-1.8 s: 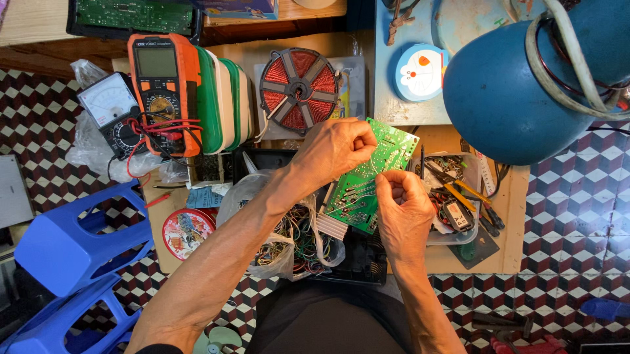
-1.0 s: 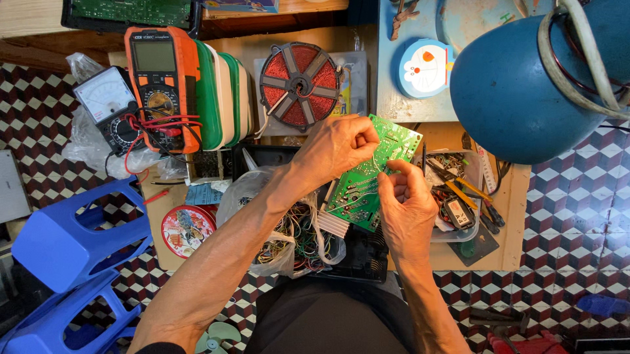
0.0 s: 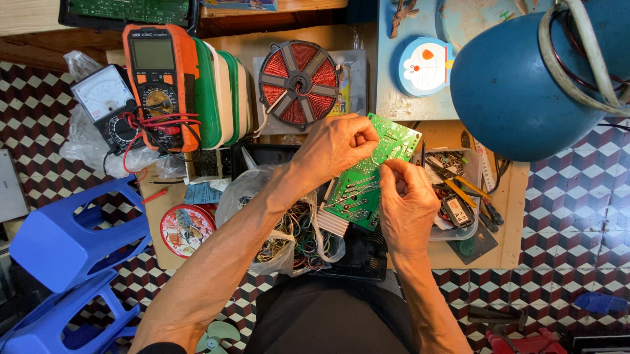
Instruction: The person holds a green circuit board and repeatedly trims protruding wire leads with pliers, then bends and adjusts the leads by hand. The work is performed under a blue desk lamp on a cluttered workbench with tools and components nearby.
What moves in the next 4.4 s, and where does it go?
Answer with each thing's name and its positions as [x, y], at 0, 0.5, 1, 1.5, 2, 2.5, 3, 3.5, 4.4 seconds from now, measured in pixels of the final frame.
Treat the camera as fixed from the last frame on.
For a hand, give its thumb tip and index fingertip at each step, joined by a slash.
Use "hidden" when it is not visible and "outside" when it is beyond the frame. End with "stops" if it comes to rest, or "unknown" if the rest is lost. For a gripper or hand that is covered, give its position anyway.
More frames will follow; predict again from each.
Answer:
yellow-handled pliers: [453, 180] [453, 180] [453, 180] [453, 180] [453, 180] [453, 180] [453, 180] [452, 175] [433, 171]
short thin wire: [376, 160] [375, 158] [375, 155] [375, 155] [375, 154] [372, 177] [368, 180] [360, 182] [328, 173]
left hand: [374, 145]/[367, 141] [371, 144]/[366, 141] [372, 144]/[365, 141] [371, 143]/[365, 141] [373, 143]/[366, 141] [367, 178]/[365, 167] [363, 186]/[357, 176] [349, 187]/[346, 182] [324, 182]/[322, 177]
right hand: [384, 168]/[388, 162] [379, 168]/[383, 165] [377, 161]/[381, 160] [377, 160]/[381, 159] [379, 159]/[381, 160] [380, 176]/[381, 172] [373, 182]/[373, 177] [467, 191]/[469, 184] [484, 199]/[483, 196]

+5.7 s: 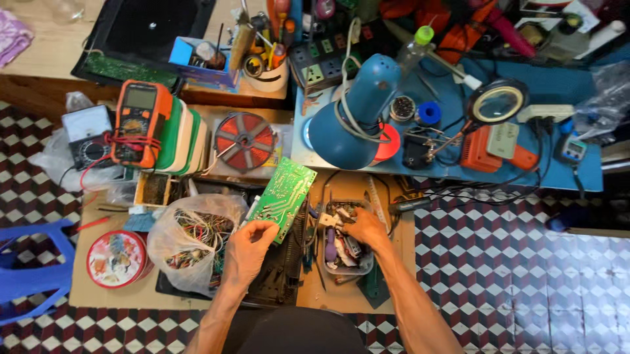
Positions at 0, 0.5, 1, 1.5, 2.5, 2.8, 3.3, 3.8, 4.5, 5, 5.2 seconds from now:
yellow-handled pliers: [352, 218] [362, 242] [317, 237] [306, 237] [313, 231] [317, 230] [313, 231] [312, 233] [325, 242] [339, 250] [346, 253]
short thin wire: hidden [280, 210] [292, 212] [289, 217] [301, 216] [306, 215] [299, 216] [299, 218] [316, 224] [312, 221] [318, 214]
left hand: [274, 229]/[274, 228] [280, 216]/[279, 216] [288, 217]/[286, 215] [287, 225]/[286, 221] [299, 223]/[296, 218] [303, 220]/[300, 216] [296, 222]/[294, 218] [297, 222]/[295, 217] [311, 227]/[313, 224] [302, 224]/[307, 216] [308, 216]/[315, 212]
right hand: [335, 224]/[351, 209] [364, 241]/[348, 235] [311, 251]/[311, 258] [300, 251]/[300, 234] [307, 246]/[313, 223] [309, 243]/[312, 220] [307, 246]/[311, 225] [306, 248]/[311, 225] [316, 251]/[324, 232] [330, 258]/[327, 256] [332, 264]/[334, 255]

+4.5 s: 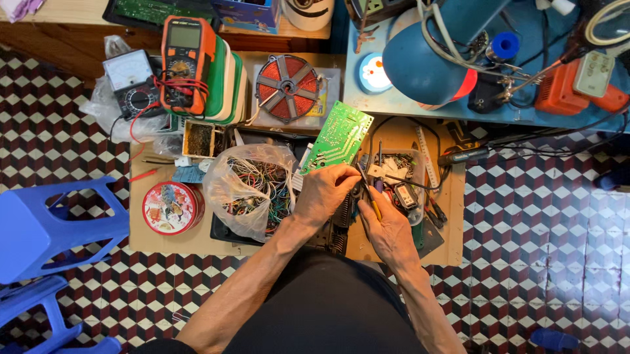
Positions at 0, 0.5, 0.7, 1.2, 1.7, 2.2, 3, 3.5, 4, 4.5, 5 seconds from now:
yellow-handled pliers: [369, 195] [384, 203] [393, 205] [385, 159] [385, 161] [385, 159] [387, 159] [388, 162] [390, 166] [391, 180] [391, 190]
short thin wire: [361, 176] [356, 174] [364, 166] [373, 130] [370, 130] [371, 128] [370, 127] [372, 129] [371, 138] [380, 150] [384, 162]
left hand: [357, 179]/[358, 176] [347, 176]/[351, 168] [354, 167]/[359, 165] [364, 130]/[370, 133] [362, 129]/[370, 133] [363, 130]/[370, 133] [363, 130]/[370, 133] [363, 131]/[370, 135] [366, 143]/[368, 142] [377, 153]/[375, 155] [379, 164]/[380, 167]
right hand: [362, 203]/[368, 185] [377, 210]/[371, 208] [381, 215]/[380, 208] [377, 174]/[386, 148] [374, 167]/[393, 143] [375, 167]/[392, 144] [378, 168]/[395, 142] [386, 170]/[397, 144] [398, 177]/[401, 159] [378, 184]/[382, 188] [379, 192]/[378, 199]

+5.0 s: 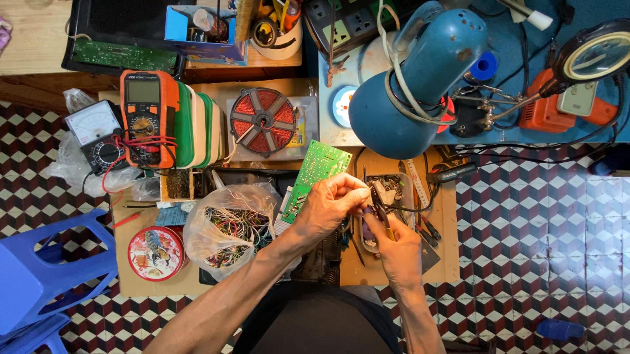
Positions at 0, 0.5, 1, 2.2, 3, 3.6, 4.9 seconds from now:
yellow-handled pliers: [381, 213] [410, 218] [410, 214] [381, 201] [379, 202] [379, 203] [404, 226]
short thin wire: [370, 189] [367, 182] [364, 176] [360, 175] [356, 176] [356, 176] [349, 179]
left hand: [365, 191]/[367, 193] [390, 219]/[391, 222] [358, 180]/[359, 180] [356, 180]/[358, 178] [354, 181]/[356, 179] [354, 183]/[356, 180] [341, 180]/[345, 180]
right hand: [369, 218]/[369, 223] [394, 209]/[392, 225] [398, 215]/[392, 227] [372, 214]/[388, 187] [372, 218]/[387, 190] [375, 218]/[390, 192] [396, 231]/[405, 237]

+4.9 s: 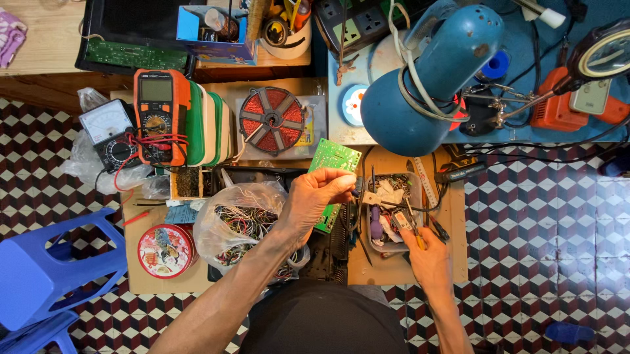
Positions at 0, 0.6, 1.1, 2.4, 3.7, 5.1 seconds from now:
yellow-handled pliers: [411, 226] [395, 213] [399, 214] [392, 241] stops
green utility knife: hidden hidden hidden [413, 245] [411, 232] [391, 209]
short thin wire: [357, 178] [367, 174] [369, 174] [300, 198] [359, 191] [372, 151]
left hand: [350, 180]/[353, 179] [357, 180]/[362, 177] [357, 178]/[366, 176] [287, 200]/[290, 195] [349, 191]/[353, 188] [367, 160]/[366, 153]
right hand: [404, 231]/[412, 237] [387, 217]/[404, 213] [389, 219]/[406, 216] [343, 242]/[347, 230] [394, 232]/[417, 214] [379, 178]/[374, 153]

